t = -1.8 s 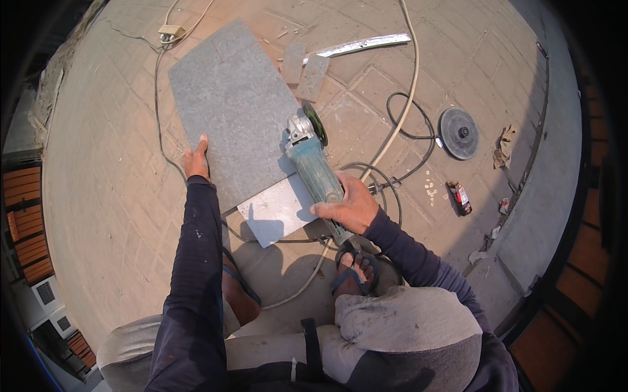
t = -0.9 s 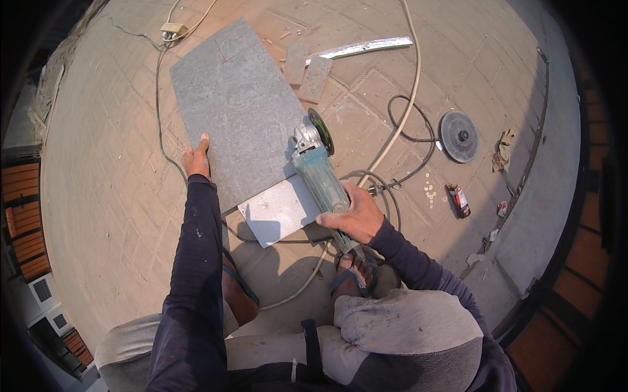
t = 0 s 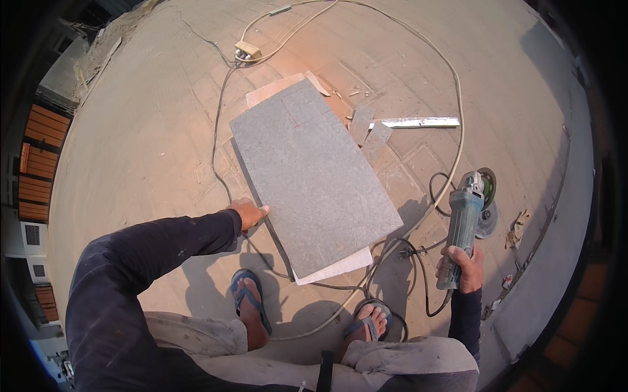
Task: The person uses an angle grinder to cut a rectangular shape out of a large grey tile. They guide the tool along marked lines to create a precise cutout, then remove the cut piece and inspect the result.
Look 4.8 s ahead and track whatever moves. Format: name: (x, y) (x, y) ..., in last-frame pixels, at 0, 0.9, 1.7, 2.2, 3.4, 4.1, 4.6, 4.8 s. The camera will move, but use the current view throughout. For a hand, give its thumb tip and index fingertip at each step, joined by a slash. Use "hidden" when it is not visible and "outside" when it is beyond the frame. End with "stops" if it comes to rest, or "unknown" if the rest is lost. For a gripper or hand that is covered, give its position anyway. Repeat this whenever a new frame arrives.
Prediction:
teal angle grinder: (464, 223) (453, 146) (235, 175) stops
large grey tile: (310, 178) (295, 202) (285, 177) (293, 174) stops
left hand: (264, 197)/(247, 204) (221, 209)/(222, 215) (232, 213)/(236, 224) (230, 214)/(238, 213) stops
right hand: (452, 249)/(452, 244) (446, 173)/(440, 179) (226, 204)/(243, 189) (227, 196)/(242, 180) (226, 194)/(243, 180) (225, 191)/(242, 178) (227, 194)/(244, 180) (228, 195)/(245, 184)

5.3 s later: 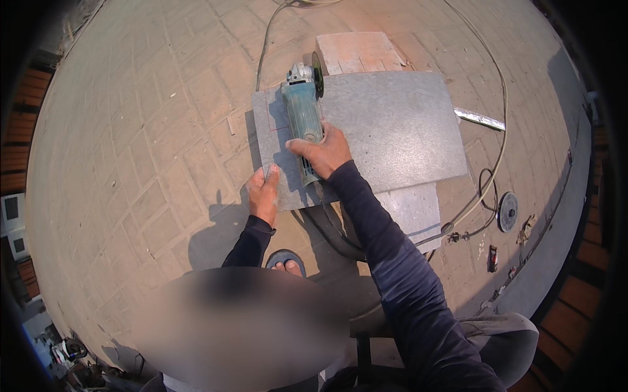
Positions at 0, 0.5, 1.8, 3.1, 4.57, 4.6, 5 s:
teal angle grinder: (303, 118) (304, 120) (307, 133) (305, 135) (253, 119) stops
left hand: (274, 168)/(280, 166) (274, 168)/(280, 165) (273, 167)/(280, 164) (273, 165)/(282, 171) (280, 205)/(280, 186) stops
right hand: (292, 146)/(308, 130) (293, 149)/(307, 138) (294, 162)/(308, 150) (293, 167)/(307, 155) (241, 147)/(260, 134) stops

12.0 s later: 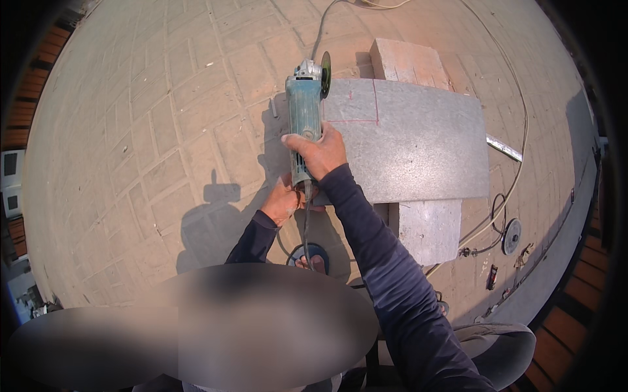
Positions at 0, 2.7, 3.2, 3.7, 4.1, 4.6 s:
teal angle grinder: hidden hidden hidden (321, 125) (483, 149) (496, 193)
large grey tile: (396, 140) (396, 141) (397, 142) (398, 139) (372, 129) (384, 131)
left hand: (311, 191)/(313, 175) (310, 184)/(312, 175) (307, 185)/(308, 178) (318, 190)/(320, 177) (275, 128)/(272, 121) (294, 93)/(293, 89)

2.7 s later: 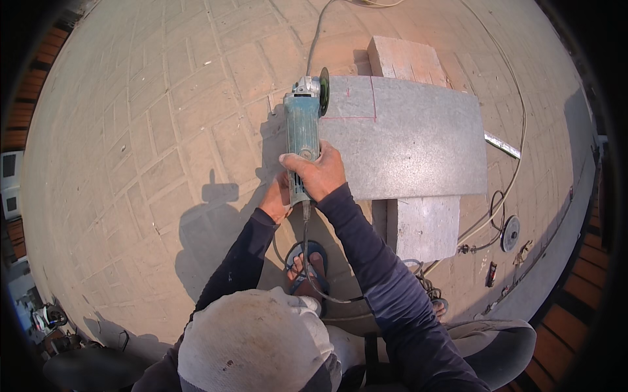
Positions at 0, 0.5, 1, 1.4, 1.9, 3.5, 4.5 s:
teal angle grinder: hidden hidden (319, 122) (481, 144) (495, 189) (539, 198) (540, 149)
large grey tile: (394, 138) (395, 139) (396, 136) (370, 127) (382, 128) (414, 139) (424, 139)
left hand: (308, 181)/(310, 172) (306, 182)/(306, 175) (316, 187)/(318, 174) (273, 126)/(270, 119) (292, 91)/(291, 87) (398, 55)/(375, 48) (384, 165)/(363, 170)

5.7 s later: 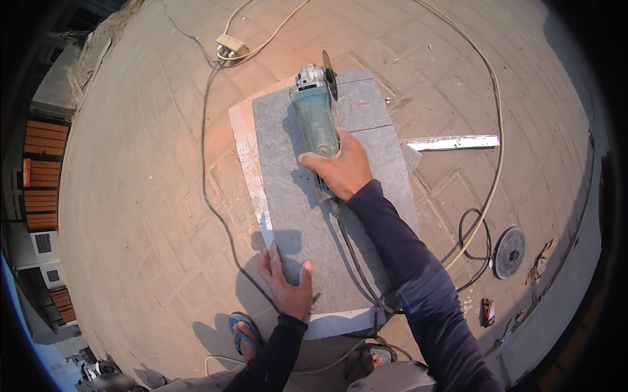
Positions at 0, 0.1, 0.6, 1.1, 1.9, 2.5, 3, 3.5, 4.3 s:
teal angle grinder: (317, 126) (316, 126) (317, 129) (317, 128) (316, 128) (316, 127) (316, 131) (318, 135) (321, 144)
right hand: (308, 158)/(325, 144) (307, 159)/(323, 144) (307, 161)/(329, 145) (306, 160)/(329, 146) (306, 161)/(327, 147) (304, 159)/(326, 144) (306, 166)/(327, 148) (307, 170)/(327, 151) (310, 179)/(331, 162)

